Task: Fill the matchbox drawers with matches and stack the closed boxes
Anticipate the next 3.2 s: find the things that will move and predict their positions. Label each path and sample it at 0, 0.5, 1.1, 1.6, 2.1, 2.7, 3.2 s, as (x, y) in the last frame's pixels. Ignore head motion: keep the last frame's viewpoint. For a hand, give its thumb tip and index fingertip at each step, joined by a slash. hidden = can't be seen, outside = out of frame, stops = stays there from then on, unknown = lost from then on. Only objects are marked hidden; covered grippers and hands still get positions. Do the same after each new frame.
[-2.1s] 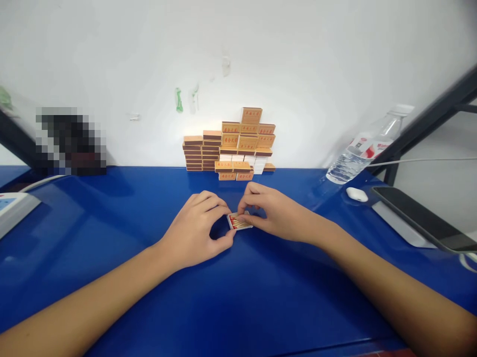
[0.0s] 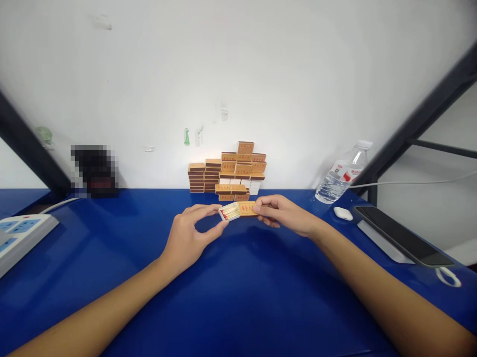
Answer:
orange matchbox sleeve: (247, 208) (249, 207) (231, 207) (208, 181) (193, 159) stops
left hand: (224, 222)/(224, 209) (225, 223)/(226, 212) (224, 220)/(224, 204) (199, 191)/(197, 181) (189, 162)/(187, 159) (195, 165)/(191, 166) (195, 164)/(188, 164)
right hand: (252, 207)/(260, 218) (252, 201)/(254, 213) (241, 214)/(226, 198) (245, 209)/(240, 188) (247, 205)/(243, 201) (247, 205)/(245, 208) (246, 204)/(246, 210)

